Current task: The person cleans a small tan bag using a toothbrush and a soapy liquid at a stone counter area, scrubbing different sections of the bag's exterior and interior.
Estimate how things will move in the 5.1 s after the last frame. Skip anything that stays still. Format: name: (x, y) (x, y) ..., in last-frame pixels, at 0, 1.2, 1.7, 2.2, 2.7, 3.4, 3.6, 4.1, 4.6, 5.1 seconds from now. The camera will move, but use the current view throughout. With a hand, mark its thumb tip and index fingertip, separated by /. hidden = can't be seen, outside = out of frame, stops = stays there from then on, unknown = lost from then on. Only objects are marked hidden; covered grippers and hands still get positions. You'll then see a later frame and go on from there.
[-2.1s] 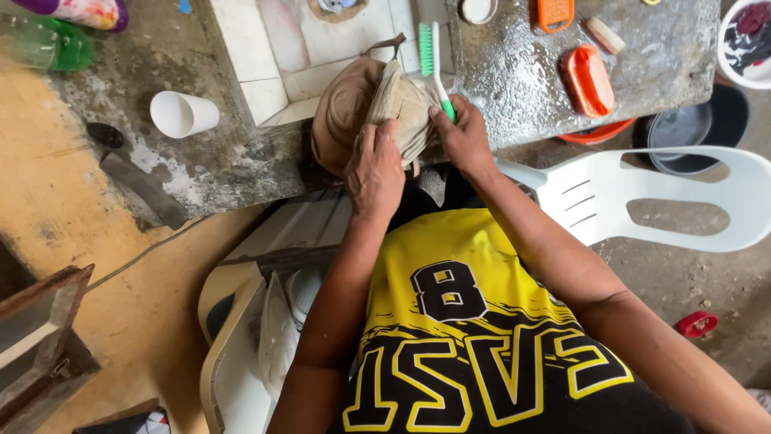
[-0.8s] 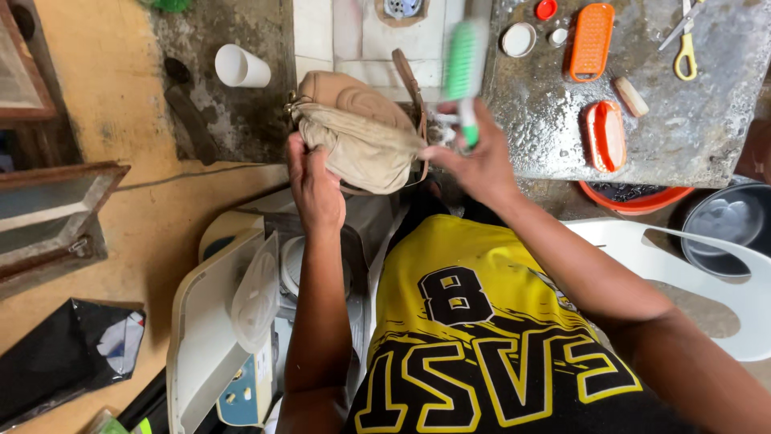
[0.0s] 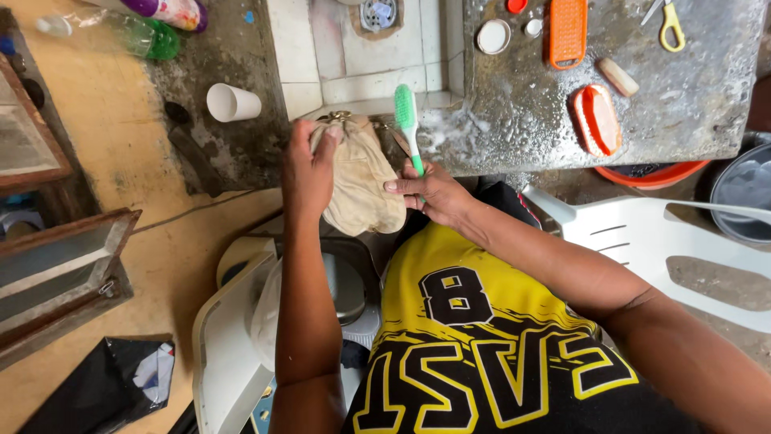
small tan bag: (359, 171) (384, 153) (407, 149) (399, 140) (391, 125) (390, 138) (397, 134) (382, 132) stops
green and white scrub brush: (410, 127) (395, 83) (458, 61) (408, 157) (399, 129) (427, 65) (413, 89) (386, 86) (418, 152) (378, 102)
left hand: (334, 134)/(323, 132) (375, 147)/(358, 141) (384, 130)/(377, 114) (364, 122)/(347, 96) (357, 128)/(335, 101) (387, 150)/(334, 112) (380, 150)/(335, 114) (366, 137)/(330, 111) stops
right hand: (390, 190)/(418, 180) (388, 153)/(400, 138) (423, 117)/(449, 126) (443, 192)/(423, 159) (424, 168)/(407, 133) (415, 124)/(435, 65) (415, 136)/(425, 91) (420, 131)/(405, 98) (447, 184)/(424, 151) (413, 136)/(392, 101)

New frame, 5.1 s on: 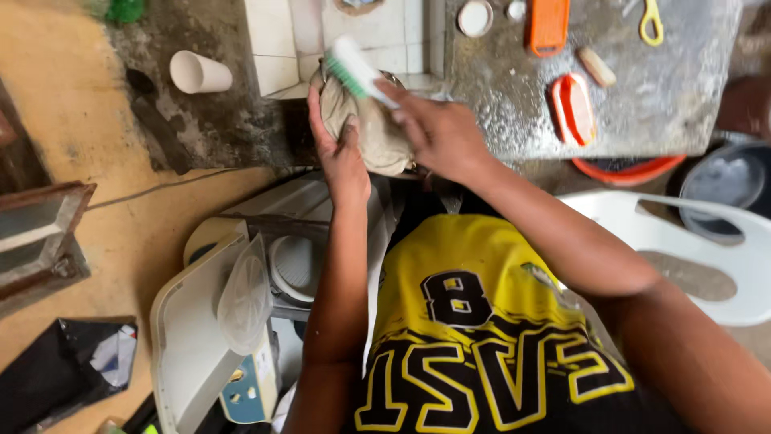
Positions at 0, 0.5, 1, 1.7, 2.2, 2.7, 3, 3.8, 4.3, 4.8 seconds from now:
small tan bag: (369, 118) (357, 112) (366, 115) (325, 129) (316, 116) (340, 89) (351, 85) (340, 82) (342, 76) (340, 89)
green and white scrub brush: (364, 80) (379, 120) (373, 117) (397, 49) outside (371, 55) (359, 90) (336, 57) (351, 78) (331, 60)
left hand: (354, 119)/(314, 88) (340, 117)/(301, 87) (348, 125)/(316, 95) (298, 135)/(258, 108) (305, 127)/(261, 87) (323, 93)/(284, 53) (334, 93)/(289, 49) (337, 98)/(289, 44) (332, 88)/(277, 45) (336, 103)/(289, 44)
right hand: (400, 118)/(378, 79) (408, 164)/(388, 128) (396, 161)/(382, 122) (414, 91)/(403, 49) (414, 36)/(403, 11) outside (408, 126)/(363, 78) (373, 101)/(348, 59) (386, 117)/(355, 64) (368, 101)/(341, 54)

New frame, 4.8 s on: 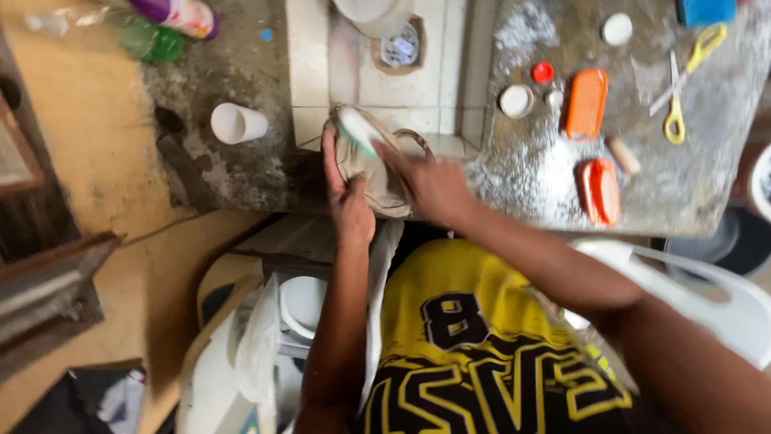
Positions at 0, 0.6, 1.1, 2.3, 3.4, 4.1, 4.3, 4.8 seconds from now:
small tan bag: (373, 166) (372, 167) (385, 185) (441, 244) (433, 231) (434, 241) (417, 245) (419, 259)
green and white scrub brush: (366, 140) (367, 121) (435, 111) (484, 201) (448, 175) (481, 207) (462, 214) (478, 213)
left hand: (369, 178)/(330, 126) (366, 181)/(329, 134) (371, 183)/(347, 133) (428, 236)/(432, 222) (420, 189)/(410, 180) (413, 235)/(405, 224) (406, 259)/(401, 253) (402, 283)/(393, 266)
right hand: (397, 176)/(377, 136) (392, 163)/(378, 121) (419, 161)/(442, 106) (465, 242)/(471, 213) (449, 189)/(458, 186) (467, 240)/(480, 238) (455, 255)/(470, 247) (456, 252)/(480, 248)

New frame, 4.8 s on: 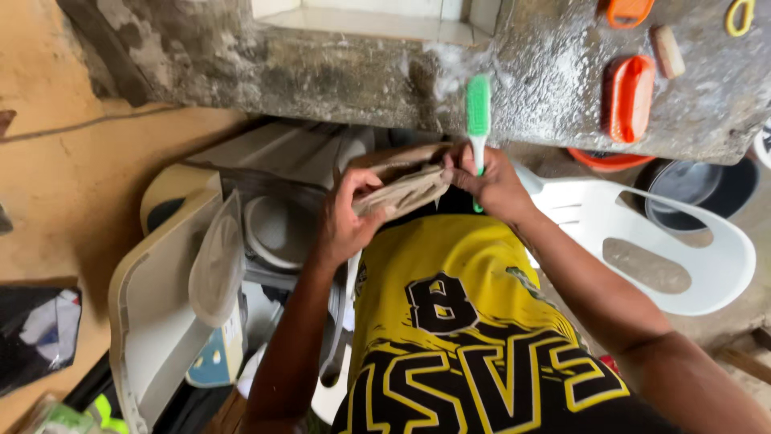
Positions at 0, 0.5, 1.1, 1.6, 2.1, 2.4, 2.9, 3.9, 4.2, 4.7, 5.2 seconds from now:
small tan bag: (404, 183) (436, 190) (442, 203) (444, 203) (436, 172) (440, 171) (441, 182) (437, 135) (436, 138) (444, 131) (445, 130)
green and white scrub brush: (478, 133) (507, 162) (511, 171) (524, 159) (533, 158) (530, 156) (541, 127) (512, 67) (483, 45) (493, 42) (476, 49)
left hand: (382, 210)/(373, 190) (423, 202)/(423, 198) (426, 217)/(423, 209) (417, 215)/(406, 194) (385, 168)/(381, 164) (414, 178)/(404, 156) (398, 188)/(401, 175) (422, 85)/(414, 66) (416, 88)/(401, 65) (435, 123)/(423, 86) (438, 137)/(414, 81)
right hand: (446, 179)/(474, 175) (462, 199)/(491, 203) (472, 212)/(498, 215) (479, 199)/(500, 205) (487, 191)/(508, 198) (482, 190)/(504, 199) (494, 163)/(513, 173) (486, 103)/(496, 99) (477, 91)/(487, 89) (482, 82)/(491, 82) (470, 90)/(495, 76)

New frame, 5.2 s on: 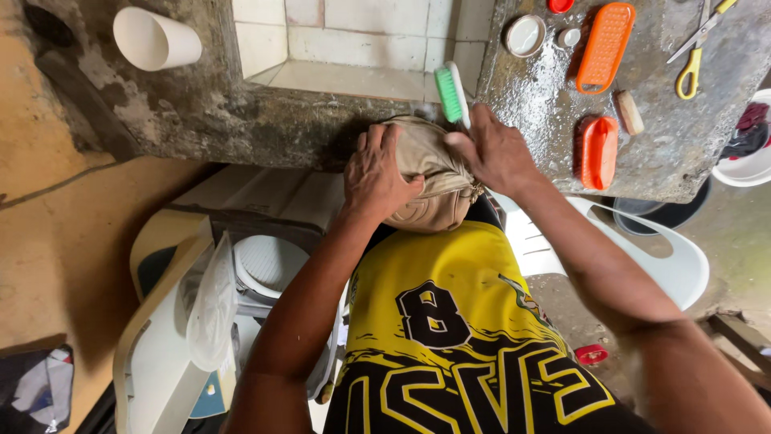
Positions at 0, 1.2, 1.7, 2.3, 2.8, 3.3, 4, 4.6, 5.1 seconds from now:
green and white scrub brush: (455, 99) (449, 152) (439, 37) (395, 91) (432, 176) (452, 175) (457, 174) (426, 166) (448, 170)
left hand: (420, 180)/(396, 127) (420, 182)/(389, 126) (416, 169)/(376, 118) (418, 182)/(382, 123) (415, 182)/(384, 125) (415, 181)/(383, 125) (414, 181)/(379, 119) stops
right hand: (450, 137)/(473, 123) (495, 167)/(441, 150) (489, 75)/(450, 26) (450, 119)/(403, 104) (481, 202)/(438, 177) (484, 199)/(450, 173) (496, 196)/(464, 173) (462, 192)/(424, 165) (476, 200)/(448, 171)

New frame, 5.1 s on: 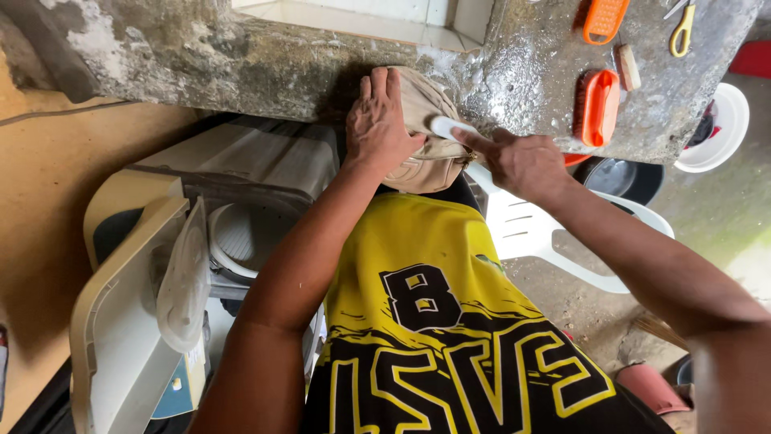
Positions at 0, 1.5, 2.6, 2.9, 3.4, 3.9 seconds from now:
green and white scrub brush: (458, 130) (443, 125) hidden hidden (473, 128) (439, 87)
left hand: (425, 140)/(388, 66) (426, 136)/(391, 64) (425, 136)/(393, 66) (427, 130)/(397, 56) (431, 133)/(401, 59) (432, 130)/(403, 59)
right hand: (486, 163)/(458, 132) (477, 145)/(440, 122) outside outside (495, 154)/(473, 123) (470, 130)/(445, 91)

